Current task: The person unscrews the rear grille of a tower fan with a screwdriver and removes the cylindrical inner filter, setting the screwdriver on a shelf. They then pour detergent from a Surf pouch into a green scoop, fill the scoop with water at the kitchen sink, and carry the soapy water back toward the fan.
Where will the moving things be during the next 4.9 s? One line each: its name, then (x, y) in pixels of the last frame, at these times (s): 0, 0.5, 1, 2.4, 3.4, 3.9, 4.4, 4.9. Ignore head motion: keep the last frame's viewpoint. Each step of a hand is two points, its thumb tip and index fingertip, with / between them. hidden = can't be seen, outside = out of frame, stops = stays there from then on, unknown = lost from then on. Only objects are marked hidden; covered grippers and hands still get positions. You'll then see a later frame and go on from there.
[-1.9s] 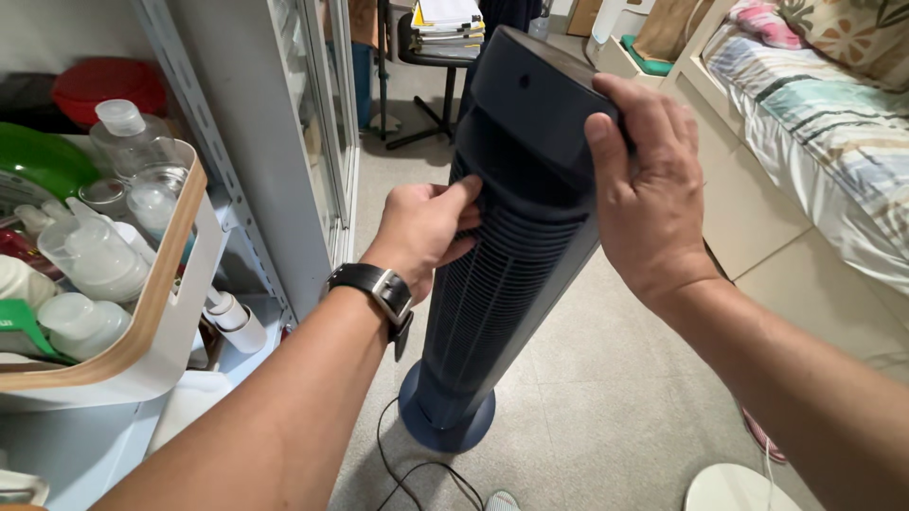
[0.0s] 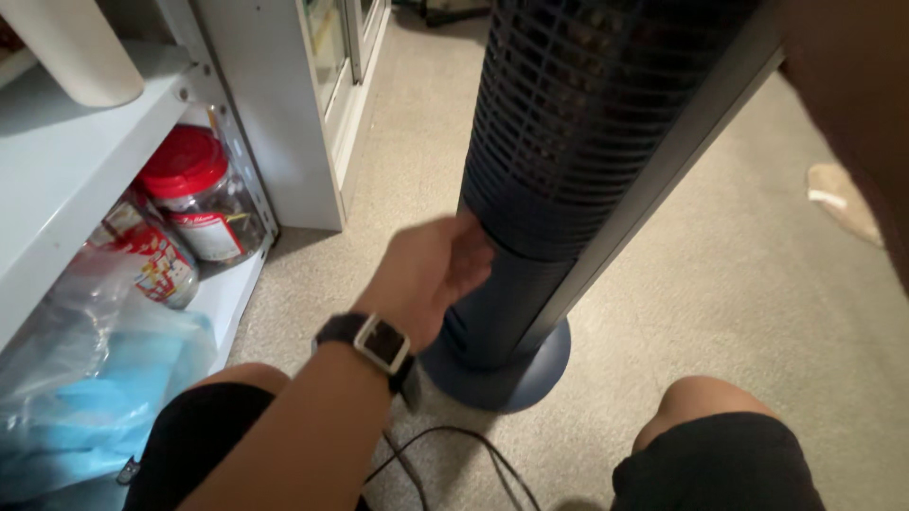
left hand: (464, 217)/(483, 221) (422, 254)/(435, 252) (469, 180)/(484, 183) outside outside (531, 38)/(490, 11) outside/(510, 30) (604, 17)/(552, 29)

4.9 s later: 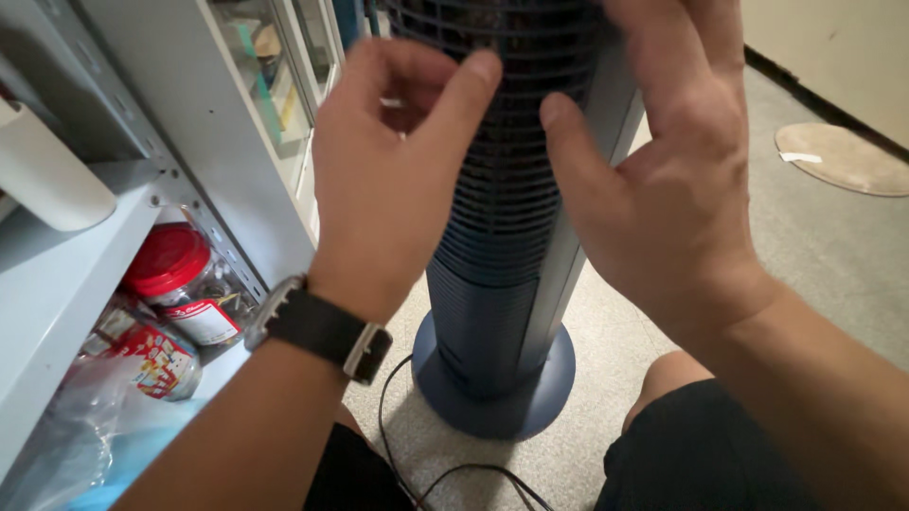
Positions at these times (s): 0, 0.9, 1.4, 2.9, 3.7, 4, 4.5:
left hand: (483, 74)/(450, 88) (568, 139)/(506, 195) unknown
right hand: (580, 122)/(587, 18) (794, 24)/outside unknown

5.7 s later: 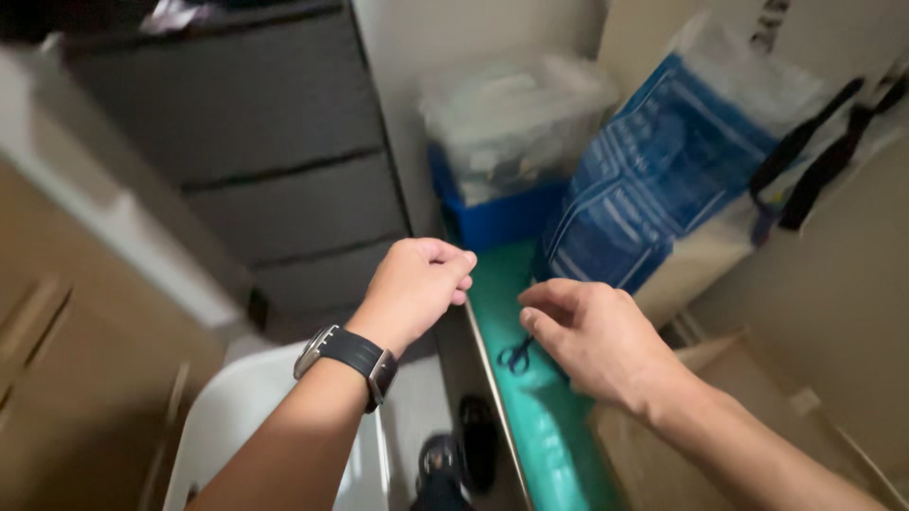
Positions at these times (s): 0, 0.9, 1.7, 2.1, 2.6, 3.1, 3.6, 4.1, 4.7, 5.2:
clear plastic box lid with white handle: (517, 97) (520, 114) (522, 129) (521, 62) hidden hidden hidden (526, 88) (521, 138) (513, 139)
screwdriver with black, orange and blue handle: hidden hidden hidden (476, 155) hidden hidden hidden (508, 120) (591, 87) (588, 79)
left hand: (468, 258)/(469, 269) (445, 148)/(444, 166) (424, 159)/(421, 172) (454, 34)/(463, 46) (473, 26)/(488, 36) unknown
right hand: (525, 316)/(530, 306) (505, 145)/(507, 168) (519, 153)/(506, 182) (539, 127)/(535, 127) (488, 176)/(488, 177) (493, 209)/(488, 207) (491, 193)/(480, 186) (504, 117)/(513, 91) (622, 48)/(631, 44) (618, 41)/(631, 36)

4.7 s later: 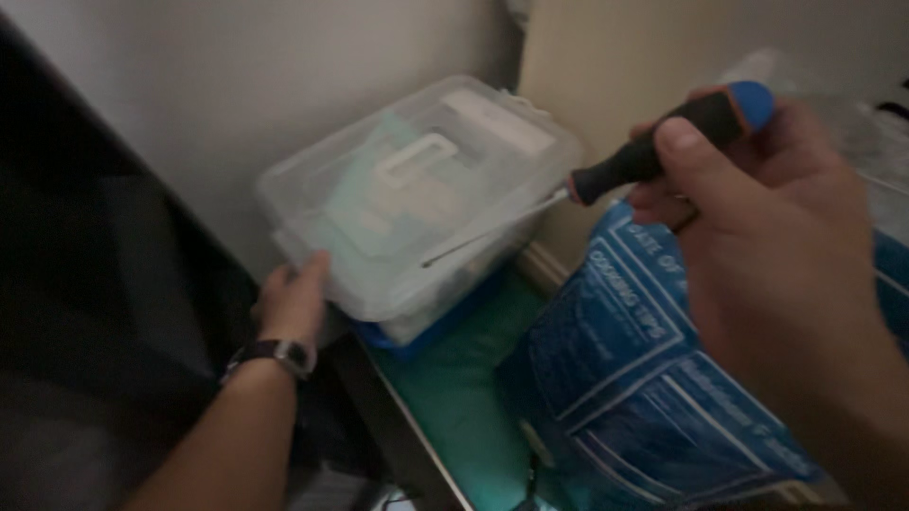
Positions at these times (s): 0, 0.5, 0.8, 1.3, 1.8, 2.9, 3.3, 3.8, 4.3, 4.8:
clear plastic box lid with white handle: (419, 182) (407, 185) (405, 186) (406, 182) (403, 161) (403, 161) hidden hidden hidden hidden
screwdriver with black, orange and blue handle: (596, 182) (599, 176) (582, 171) (597, 215) (782, 351) hidden hidden hidden outside outside
left hand: (323, 251)/(299, 267) (317, 254)/(311, 268) (318, 235)/(283, 230) (338, 242)/(279, 227) (526, 318)/(509, 329) unknown
right hand: (684, 130)/(689, 115) (698, 129)/(704, 107) (678, 121)/(683, 99) (725, 173)/(735, 136) outside unknown

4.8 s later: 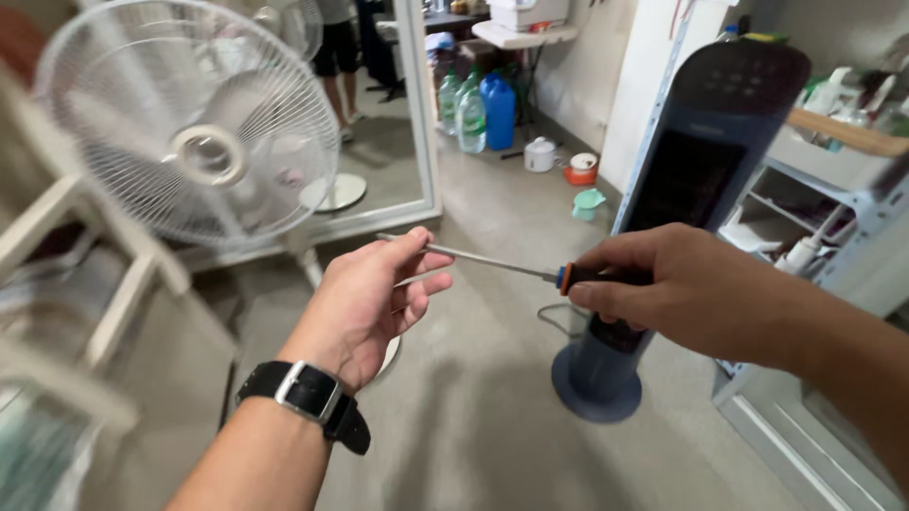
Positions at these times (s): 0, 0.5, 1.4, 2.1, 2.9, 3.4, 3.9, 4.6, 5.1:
dark blue tower fan: (668, 213) (668, 213) (668, 213) (668, 213) (678, 266) (676, 257) (662, 244) (683, 233) (672, 213)
screwdriver with black, orange and blue handle: (540, 274) (549, 153) (624, 112) (669, 187) (522, 241) (607, 203) (610, 218) (598, 183) (624, 170)
left hand: (423, 230)/(434, 247) (490, 115)/(496, 127) (629, 66)/(627, 85) (737, 173)/(716, 182) (821, 198)/(777, 281) (812, 215)/(765, 280) (788, 204)/(767, 249) (755, 192)/(756, 236) (659, 175)/(649, 189)
right hand: (579, 295)/(574, 293) (563, 167)/(565, 179) (615, 119)/(615, 131) (654, 173)/(646, 188) (539, 251)/(536, 246) (627, 208)/(645, 220) (658, 221)/(658, 235) (621, 179)/(611, 196) (645, 143)/(644, 164)

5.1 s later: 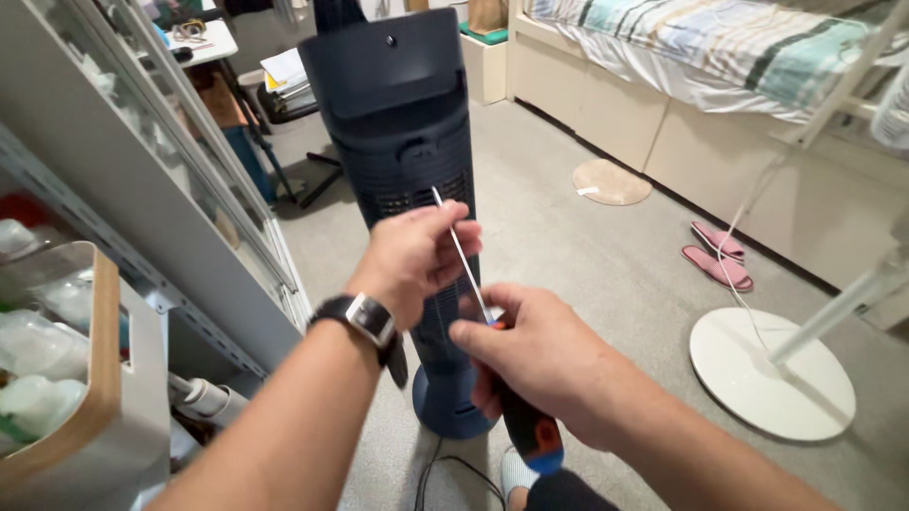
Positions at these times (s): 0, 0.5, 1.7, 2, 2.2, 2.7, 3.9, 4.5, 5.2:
screwdriver with black, orange and blue handle: (491, 321) (474, 276) (479, 272) (467, 261) (464, 263) (467, 258) (454, 251) (455, 261) (450, 252)
left hand: (455, 203)/(466, 215) (431, 180)/(450, 187) (444, 186)/(454, 195) (432, 179)/(442, 188) (433, 179)/(443, 190) (437, 172)/(444, 183) (424, 168)/(435, 176) (401, 171)/(415, 148) (400, 168)/(416, 146)
right hand: (455, 331)/(456, 317) (479, 304)/(463, 306) (481, 301)/(468, 297) (470, 291)/(460, 291) (464, 292)/(459, 292) (466, 288)/(456, 286) (453, 279)/(446, 283) (451, 290)/(446, 278) (447, 275)/(440, 278)

